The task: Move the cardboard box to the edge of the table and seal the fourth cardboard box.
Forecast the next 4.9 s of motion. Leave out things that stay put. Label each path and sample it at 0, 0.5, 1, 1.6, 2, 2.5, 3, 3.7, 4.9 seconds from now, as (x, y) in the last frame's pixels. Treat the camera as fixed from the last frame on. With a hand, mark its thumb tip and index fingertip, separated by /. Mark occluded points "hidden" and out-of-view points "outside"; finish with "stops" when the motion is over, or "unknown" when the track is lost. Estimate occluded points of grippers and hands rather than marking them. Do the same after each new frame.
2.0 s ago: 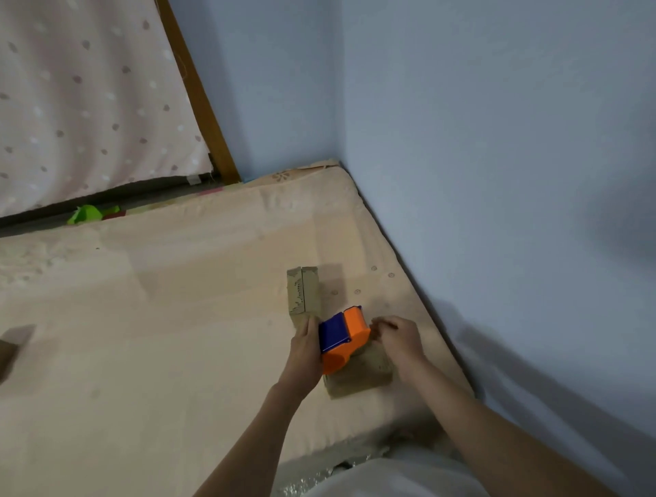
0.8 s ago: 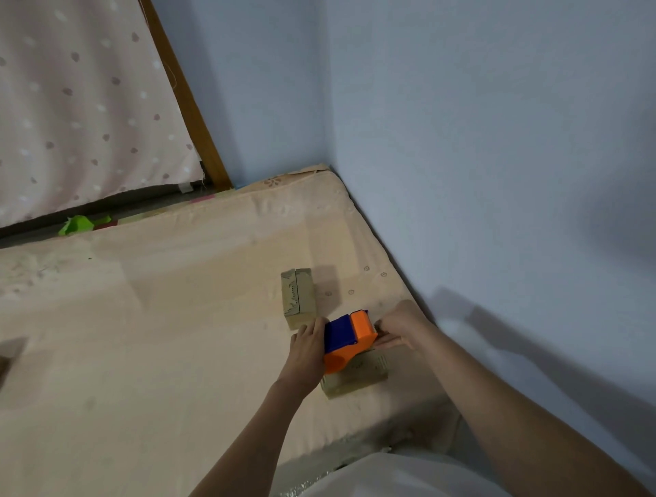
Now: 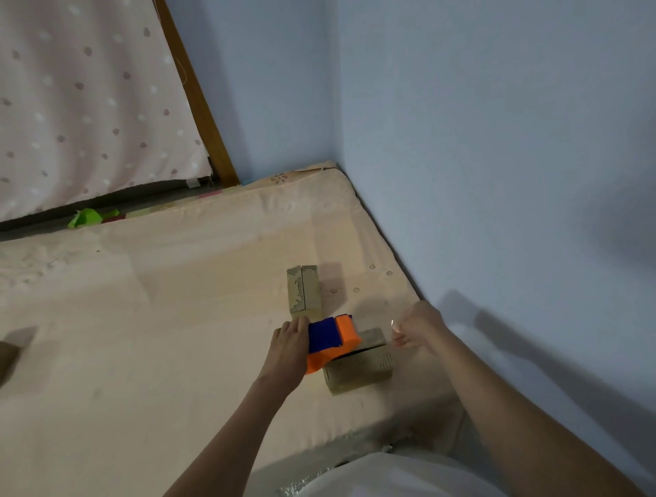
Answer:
orange and blue tape dispenser: (326, 343) (332, 352) (335, 352) (336, 353) (336, 353) (335, 354) (327, 356) (314, 358) (295, 365)
left hand: (319, 349)/(312, 320) (318, 362)/(318, 329) (320, 365)/(320, 332) (315, 368)/(320, 334) (313, 370)/(319, 335) (316, 370)/(321, 335) (309, 371)/(315, 334) (294, 376)/(304, 339) (278, 384)/(286, 346)
right hand: (397, 329)/(399, 330) (396, 330)/(401, 334) (398, 339)/(401, 337) (394, 341)/(396, 342) (384, 335)/(390, 343) (364, 348)/(381, 345) (366, 348)/(383, 342) (350, 359)/(377, 343) (349, 359)/(379, 343)

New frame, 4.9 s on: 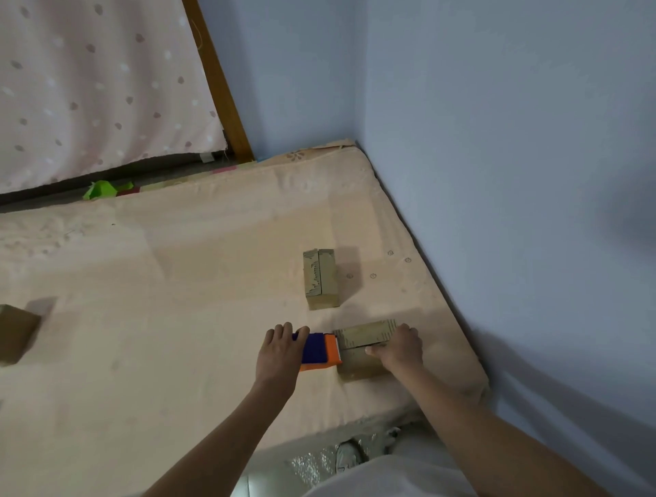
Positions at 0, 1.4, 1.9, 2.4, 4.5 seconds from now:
orange and blue tape dispenser: (311, 350) (296, 355) (292, 358) (308, 357) (291, 370)
left hand: (293, 368)/(302, 331) (285, 369)/(291, 332) (275, 368)/(285, 334) (286, 365)/(295, 335) (335, 350)/(347, 349)
right hand: (366, 347)/(396, 332) (364, 405)/(362, 367) (355, 362)/(352, 335) (377, 411)/(362, 372) (362, 357)/(349, 333)

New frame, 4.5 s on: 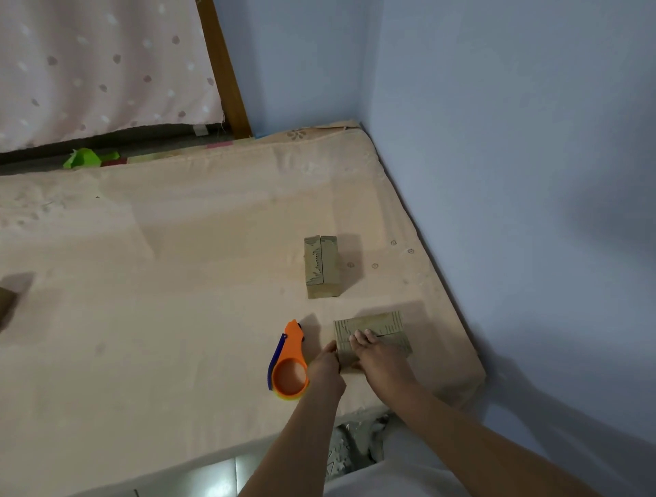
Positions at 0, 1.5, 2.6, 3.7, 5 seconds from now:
left hand: (335, 342)/(346, 341) (361, 331)/(334, 338) (351, 333)/(340, 345) (365, 334)/(350, 321) (280, 367)/(276, 360)
right hand: (363, 350)/(350, 325) (377, 326)/(398, 333) (391, 328)/(404, 337) (381, 328)/(383, 327) (374, 334)/(380, 332)

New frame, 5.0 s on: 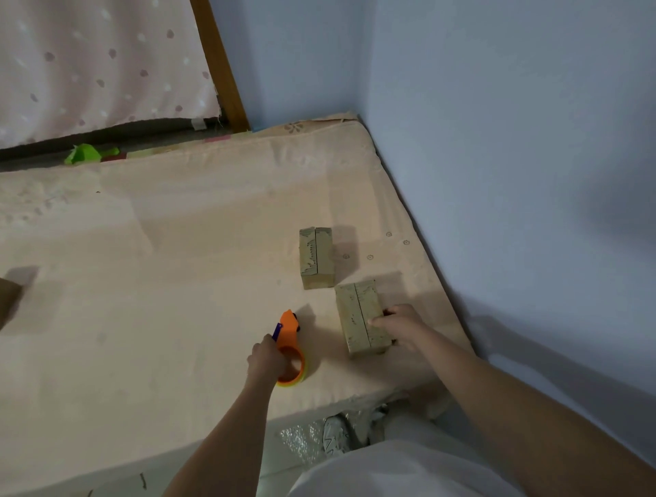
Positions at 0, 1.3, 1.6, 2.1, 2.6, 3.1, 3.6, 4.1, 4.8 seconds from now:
orange and blue tape dispenser: (289, 349) (349, 303) (353, 307) (347, 314) (350, 340) (351, 343) (330, 350) (328, 355) (329, 356)
left hand: (275, 355)/(272, 348) (347, 322)/(332, 292) (349, 324)/(334, 287) (339, 324)/(323, 284) (337, 348)/(323, 322) (338, 351)/(326, 325) (324, 359)/(310, 334) (320, 365)/(309, 340) (317, 371)/(309, 345)
right hand: (367, 323)/(373, 321) (385, 283)/(381, 293) (381, 288)/(380, 292) (376, 301)/(376, 299) (378, 321)/(379, 321) (384, 322)/(384, 323) (401, 330)/(400, 335) (398, 332)/(398, 336) (395, 337)/(394, 343)

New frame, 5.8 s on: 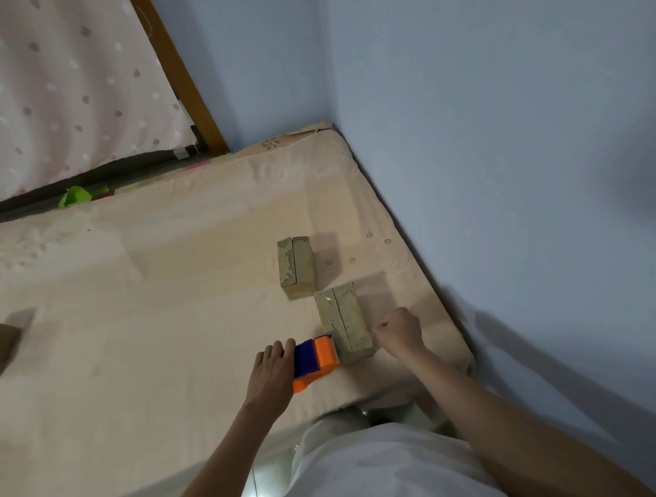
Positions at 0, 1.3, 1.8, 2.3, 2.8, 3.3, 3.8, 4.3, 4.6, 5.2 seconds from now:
orange and blue tape dispenser: (311, 362) (297, 366) (295, 365) (270, 372) (276, 363) (268, 368) stops
left hand: (301, 373)/(295, 343) (287, 377)/(281, 350) (271, 378)/(279, 341) (263, 372)/(262, 347) (261, 374)/(261, 372) (324, 348)/(325, 348) (334, 355)/(337, 353) (339, 364)/(339, 348) (322, 352)/(323, 332) (306, 310)/(316, 298)
right hand: (386, 330)/(389, 338) (348, 340)/(366, 333) (348, 339)/(368, 331) (348, 339)/(366, 334) (350, 338)/(368, 333) (348, 339)/(367, 333) (348, 339)/(367, 333) (349, 340)/(368, 332) (355, 314)/(369, 337) (371, 278)/(355, 290)

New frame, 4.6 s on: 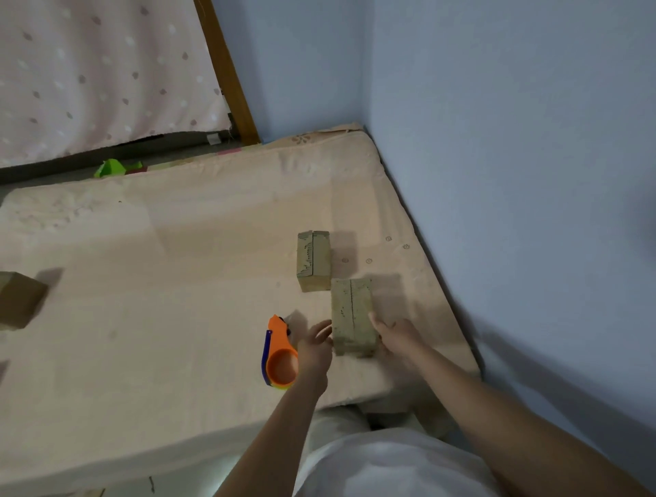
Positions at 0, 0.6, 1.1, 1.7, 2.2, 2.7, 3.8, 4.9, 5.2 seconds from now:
small brown cardboard box: (354, 317) (359, 316) (353, 339) (354, 336) (353, 336) (355, 335) (354, 337) stops
left hand: (331, 345)/(334, 326) (321, 301)/(332, 290) (324, 315)/(331, 308) (329, 310)/(329, 309) (325, 308)/(327, 310) (329, 306)/(329, 310) (329, 313)/(329, 317) (335, 302)/(326, 310) (337, 304)/(329, 311)
right hand: (368, 311)/(379, 336) (389, 277)/(371, 287) (375, 314)/(369, 320) (367, 305)/(365, 305) (364, 302)/(364, 305) (365, 300)/(364, 305) (369, 305)/(365, 311) (349, 300)/(365, 305) (355, 302)/(366, 308)

